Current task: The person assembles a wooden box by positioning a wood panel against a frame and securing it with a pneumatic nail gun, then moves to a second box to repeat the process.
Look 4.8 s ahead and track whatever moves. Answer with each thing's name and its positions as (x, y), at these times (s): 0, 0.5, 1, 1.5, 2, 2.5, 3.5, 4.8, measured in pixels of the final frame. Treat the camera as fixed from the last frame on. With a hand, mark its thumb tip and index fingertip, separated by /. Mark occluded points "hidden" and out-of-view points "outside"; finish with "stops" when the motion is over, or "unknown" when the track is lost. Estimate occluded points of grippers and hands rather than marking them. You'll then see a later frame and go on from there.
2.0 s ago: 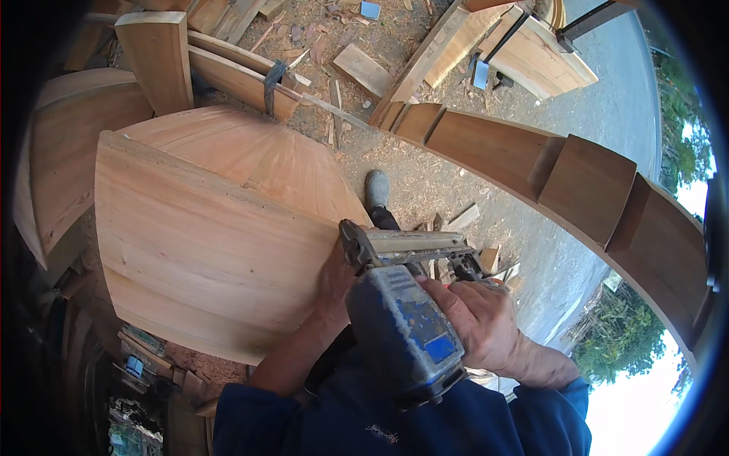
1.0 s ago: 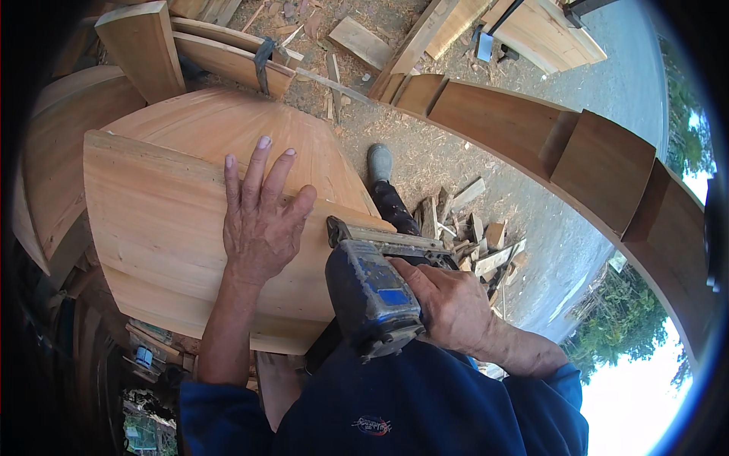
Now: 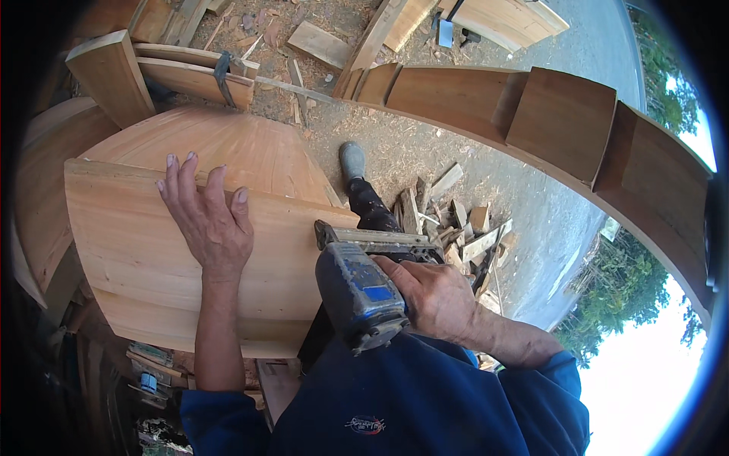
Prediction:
blue and gray pneumatic nail gun: (363, 283) (366, 278) (393, 287) (382, 282) (387, 291) (389, 286) (389, 176) (426, 255)
left hand: (234, 189)/(218, 164) (241, 187)/(227, 164) (309, 219)/(315, 203) (307, 215)/(314, 201) (323, 216)/(334, 208) (323, 213)/(333, 205) (332, 214)/(331, 203) (304, 178)/(304, 144)
right hand: (391, 305)/(376, 254) (395, 300)/(381, 249) (411, 307)/(408, 259) (406, 304)/(398, 254) (414, 313)/(405, 266) (416, 309)/(406, 262) (402, 209)/(406, 187) (430, 282)/(428, 244)

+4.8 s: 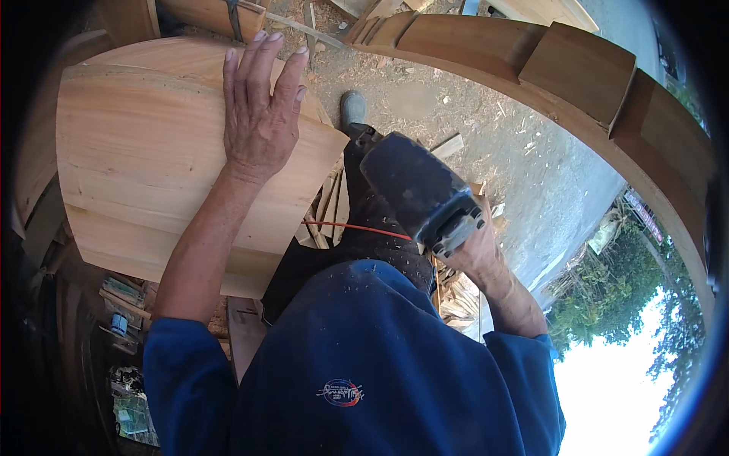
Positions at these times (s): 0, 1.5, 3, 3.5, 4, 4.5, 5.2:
blue and gray pneumatic nail gun: (417, 192) (374, 203) (400, 154) (373, 169) (370, 174) (376, 173) (360, 185)
left hand: (297, 87)/(304, 49) (224, 92)/(202, 56) (300, 210)/(305, 201) (285, 194)/(302, 191) (288, 192)/(309, 196) (293, 190)/(313, 198) (290, 192)/(309, 188)
right hand: (417, 223)/(421, 180) (387, 235)/(393, 171) (409, 191)/(411, 177) (392, 201)/(392, 186) (391, 203)/(393, 197) (397, 206)/(393, 196) (381, 213)/(383, 203)

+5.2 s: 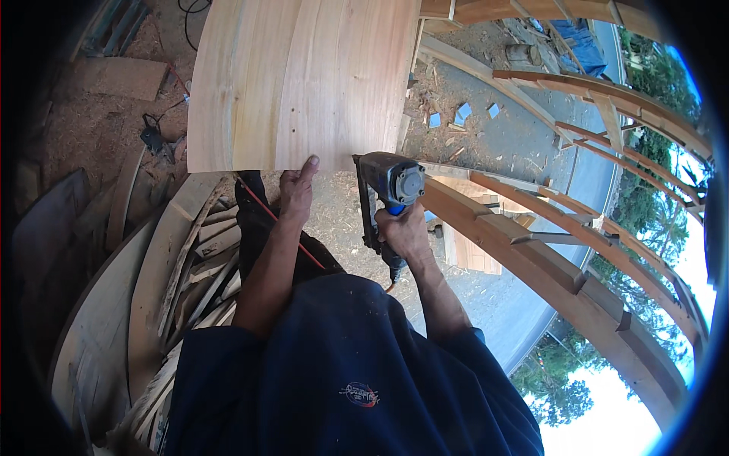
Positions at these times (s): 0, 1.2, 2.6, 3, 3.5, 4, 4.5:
blue and gray pneumatic nail gun: (391, 190) (349, 186) (336, 180) (330, 182) (318, 173) (325, 169) (319, 173)
left hand: (316, 158)/(315, 173) (286, 154)/(284, 167) (260, 154)/(260, 175) (258, 154)/(261, 170) (262, 152)/(265, 169) (262, 151)/(268, 161) (240, 162)/(248, 166)
right hand: (380, 214)/(381, 212) (350, 209)/(351, 201) (332, 210)/(333, 206) (329, 210)/(332, 205) (316, 205)/(319, 197) (323, 206)/(324, 199) (313, 204)/(315, 197)

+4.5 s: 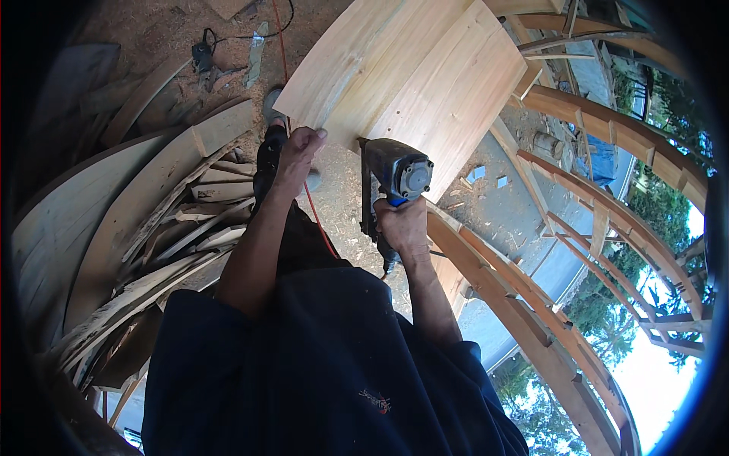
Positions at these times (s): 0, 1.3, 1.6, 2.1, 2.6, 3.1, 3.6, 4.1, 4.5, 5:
blue and gray pneumatic nail gun: (395, 178) (370, 153) (363, 142) (357, 137) (357, 139) (341, 120) (343, 114) (334, 127) (397, 152) (448, 211)
left hand: (316, 128)/(315, 134) (292, 100)/(290, 98) (289, 98)/(288, 95) (290, 99)/(288, 95) (292, 100)/(291, 97) (293, 99)/(288, 90) (295, 100)/(276, 80) (313, 45)/(305, 48) (299, 52)/(293, 60) (294, 38)/(291, 39)
right hand: (379, 201)/(379, 196) (364, 179)/(367, 171) (358, 169)/(359, 174) (355, 166)/(356, 170) (353, 164)/(355, 170) (339, 153)/(341, 149) (338, 149)/(344, 146) (332, 157)/(342, 145) (384, 180)/(391, 171) (432, 213)/(428, 211)

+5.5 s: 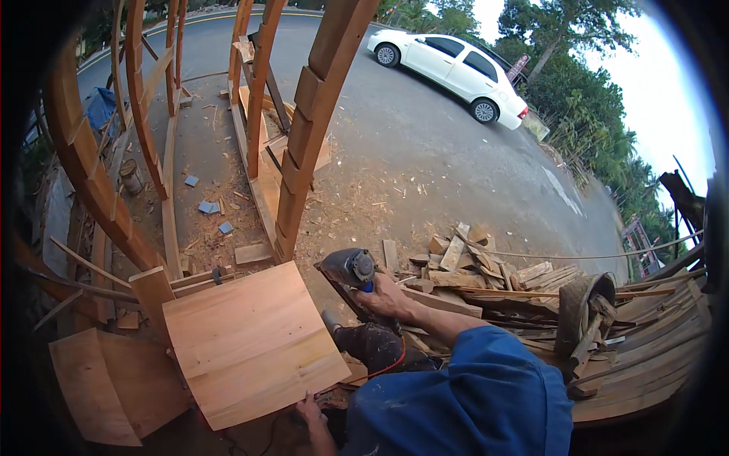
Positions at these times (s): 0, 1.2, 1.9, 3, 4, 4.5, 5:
blue and gray pneumatic nail gun: (350, 272) (370, 384) (360, 392) (353, 389) (328, 398) (289, 412) (293, 412)
left hand: (308, 391)/(307, 388) (308, 395)/(309, 397) (306, 395)/(302, 392) (304, 395)/(302, 394) (269, 409)/(265, 405) (244, 416)/(241, 412) (246, 415)/(241, 410)
right hand: (355, 295)/(355, 287) (367, 397)/(370, 391) (355, 409)/(358, 403) (349, 405)/(351, 400) (330, 413)/(329, 406) (294, 428)/(294, 421) (295, 427)/(295, 420)

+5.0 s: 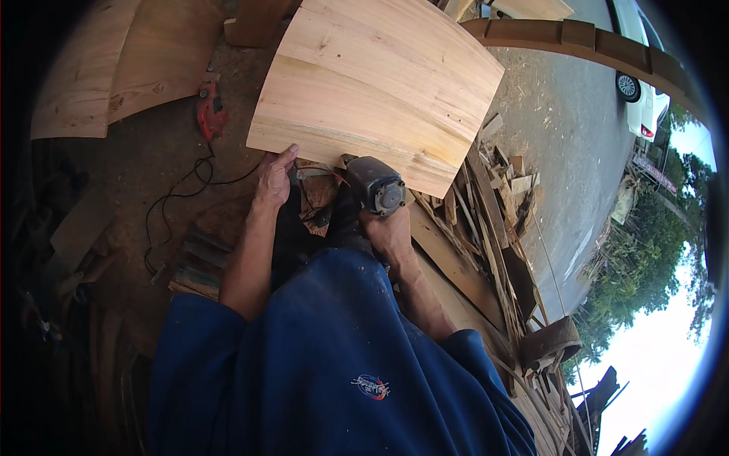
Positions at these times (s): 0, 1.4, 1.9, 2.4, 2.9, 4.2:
blue and gray pneumatic nail gun: (375, 189) (332, 168) (333, 164) (332, 166) (327, 163) (72, 361)
left hand: (295, 146)/(287, 134) (313, 161)/(324, 154) (314, 158)/(333, 156) (318, 160)/(333, 168) (328, 166)/(328, 156) (107, 375)/(101, 370)
right hand: (362, 209)/(365, 198) (319, 192)/(321, 177) (329, 191)/(328, 178) (322, 188)/(326, 177) (323, 184)/(334, 155) (97, 388)/(79, 359)

